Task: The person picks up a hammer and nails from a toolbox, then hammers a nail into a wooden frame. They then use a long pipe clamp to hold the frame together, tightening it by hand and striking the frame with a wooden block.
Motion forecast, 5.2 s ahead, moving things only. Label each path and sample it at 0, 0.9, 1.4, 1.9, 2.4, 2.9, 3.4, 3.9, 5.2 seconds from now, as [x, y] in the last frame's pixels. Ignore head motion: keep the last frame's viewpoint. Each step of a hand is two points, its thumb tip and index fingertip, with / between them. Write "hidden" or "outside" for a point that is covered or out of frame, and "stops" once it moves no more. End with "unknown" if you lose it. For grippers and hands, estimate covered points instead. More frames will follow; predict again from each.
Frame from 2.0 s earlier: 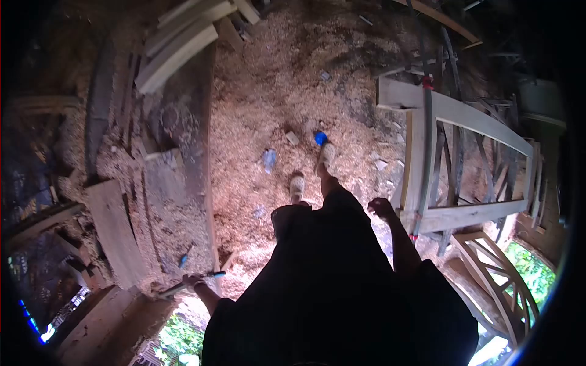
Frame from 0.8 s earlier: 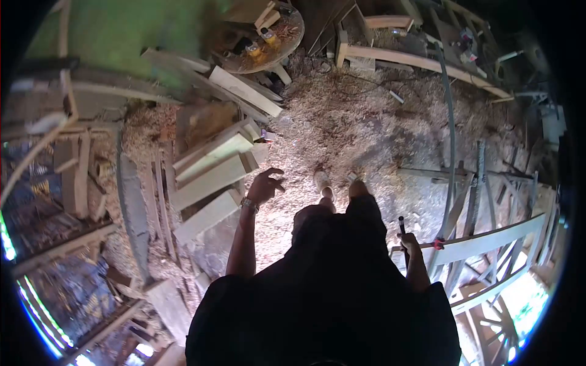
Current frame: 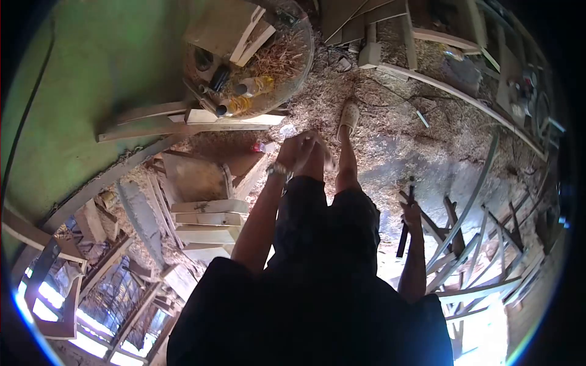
claw hammer with dark handle: [407, 215] [407, 194] [410, 173] [409, 178] [399, 159] [391, 178] [388, 179] [394, 176] [427, 182]
left hand: [314, 142]/[313, 139] [298, 72]/[300, 71] [293, 66]/[287, 62] [279, 130]/[280, 125] [302, 155]/[302, 151] [314, 162]/[310, 161] [327, 141]/[317, 137] [319, 130]/[311, 127] [426, 93]/[425, 95]
right hand: [399, 201]/[404, 203] [395, 193]/[401, 189] [398, 168]/[404, 166] [399, 181]/[406, 179] [388, 159]/[396, 156] [382, 183]/[391, 186] [378, 182]/[386, 186] [386, 175]/[389, 182] [424, 187]/[423, 191]

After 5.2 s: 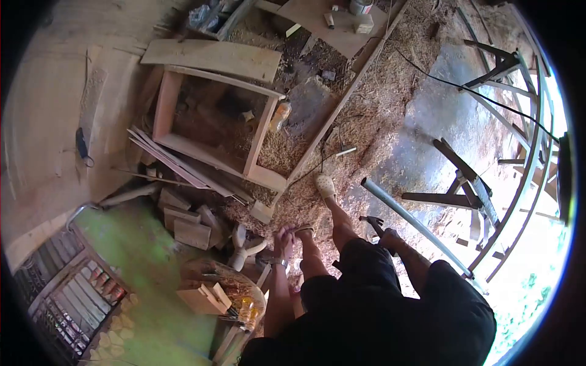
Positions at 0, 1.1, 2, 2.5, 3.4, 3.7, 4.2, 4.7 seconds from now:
claw hammer with dark handle: [380, 231] [392, 243] [413, 233] [397, 210] [396, 204] [398, 208] [399, 219] [407, 211]
wooden compartment toolbox: [220, 13] [220, 13] [220, 13] [220, 13] [230, 9] [232, 7] [240, 15] [286, 131]
clear crumpled plastic bag: [199, 16] [199, 16] [199, 16] [199, 16] [199, 16] [209, 10] [193, 26] [200, 133]
blue-grey plastic bag: hidden hidden outside outside hidden hidden hidden [282, 92]
left hand: [292, 233]/[295, 228] [296, 234]/[297, 229] [289, 120]/[293, 120] [231, 41]/[231, 44] [228, 23]/[229, 29] [230, 18]/[231, 24] [211, 46]/[219, 51] [211, 199]/[213, 202]
right hand: [378, 243]/[384, 239] [383, 252]/[387, 256] [394, 223]/[395, 236] [388, 199]/[389, 217] [402, 190]/[400, 210] [402, 202]/[397, 221] [401, 215]/[391, 231] [403, 220]/[392, 226]

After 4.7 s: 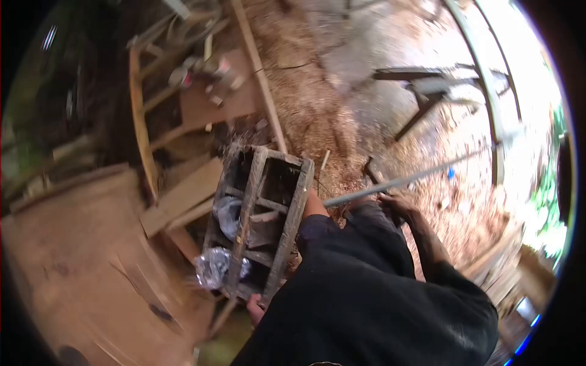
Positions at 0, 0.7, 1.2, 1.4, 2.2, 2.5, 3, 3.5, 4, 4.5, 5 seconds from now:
claw hammer with dark handle: [380, 183] [358, 293] [245, 265] [191, 252] outside outside outside outside outside outside outside
wooden compartment toolbox: [256, 224] [297, 173] [327, 231] [338, 268] [350, 348] [355, 360] outside stops
clear crumpled plastic bag: [218, 268] [231, 162] [323, 164] [364, 197] [364, 248] [373, 292] [406, 275] [406, 275] [406, 275] [415, 296] [423, 319]
blue-grey plastic bag: [229, 216] [296, 162] [344, 239] [358, 290] [389, 358] outside outside outside outside outside hidden
left hand: [253, 294]/[256, 294] [224, 210]/[221, 213] [242, 168]/[237, 169] [260, 182]/[252, 179] [224, 295]/[236, 281] [170, 338]/[203, 319] outside unknown
right hand: [382, 193]/[380, 203] [355, 282]/[349, 286] [238, 257]/[232, 256] [186, 242]/[183, 240] [133, 340]/[139, 350] outside outside outside outside outside outside

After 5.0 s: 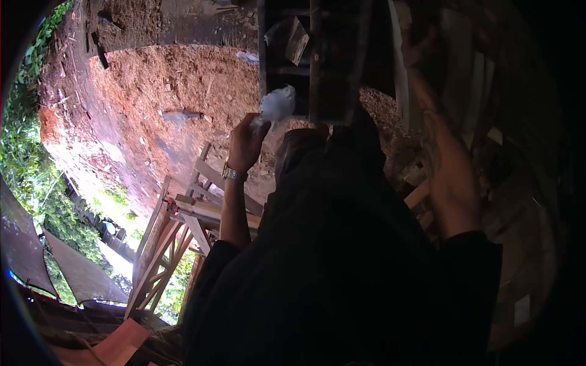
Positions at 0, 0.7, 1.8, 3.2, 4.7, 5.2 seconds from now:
claw hammer with dark handle: [418, 20] [420, 24] [416, 8] [426, 10] [417, 54] [409, 20]
clear crumpled plastic bag: [277, 103] [270, 93] hidden hidden [283, 86] [283, 86]
left hand: [269, 125]/[261, 115] [244, 101]/[258, 100] [307, 89]/[311, 88] [291, 85]/[291, 78] [283, 106]/[277, 106] [269, 89]/[268, 85]
right hand: [408, 26]/[434, 24] [403, 25]/[430, 22] [403, 21]/[431, 18] [414, 18]/[440, 17] [412, 64]/[431, 57] [411, 31]/[416, 18]

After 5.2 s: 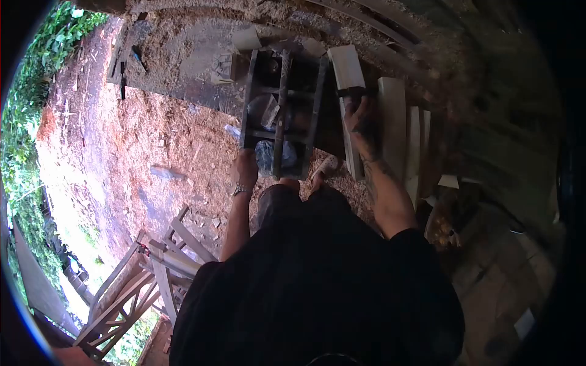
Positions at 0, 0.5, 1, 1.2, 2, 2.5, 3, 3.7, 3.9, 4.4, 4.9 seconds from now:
left hand: [253, 155]/[252, 152] [263, 154]/[261, 153] [243, 90]/[238, 93] [243, 84]/[236, 83] [270, 71]/[262, 64] [295, 105]/[292, 89] [277, 80]/[277, 78] [278, 90]/[276, 89] [279, 90]/[277, 88] [264, 70]/[268, 68] [275, 90]/[276, 89]
right hand: [356, 111]/[360, 101] [350, 97]/[362, 91] [347, 96]/[361, 89] [348, 95]/[362, 89] [347, 96]/[359, 90] stops

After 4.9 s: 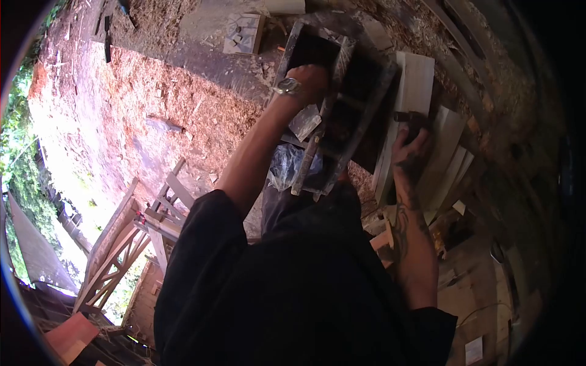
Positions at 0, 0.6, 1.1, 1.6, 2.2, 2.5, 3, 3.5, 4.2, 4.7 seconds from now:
left hand: [317, 86]/[318, 82] [315, 93]/[321, 81] [298, 73]/[299, 63] [318, 61]/[321, 58] [367, 98]/[373, 91] [365, 92]/[363, 91] [349, 58]/[352, 45] [356, 76]/[359, 63] [362, 97]/[368, 83] [357, 125]/[363, 109]

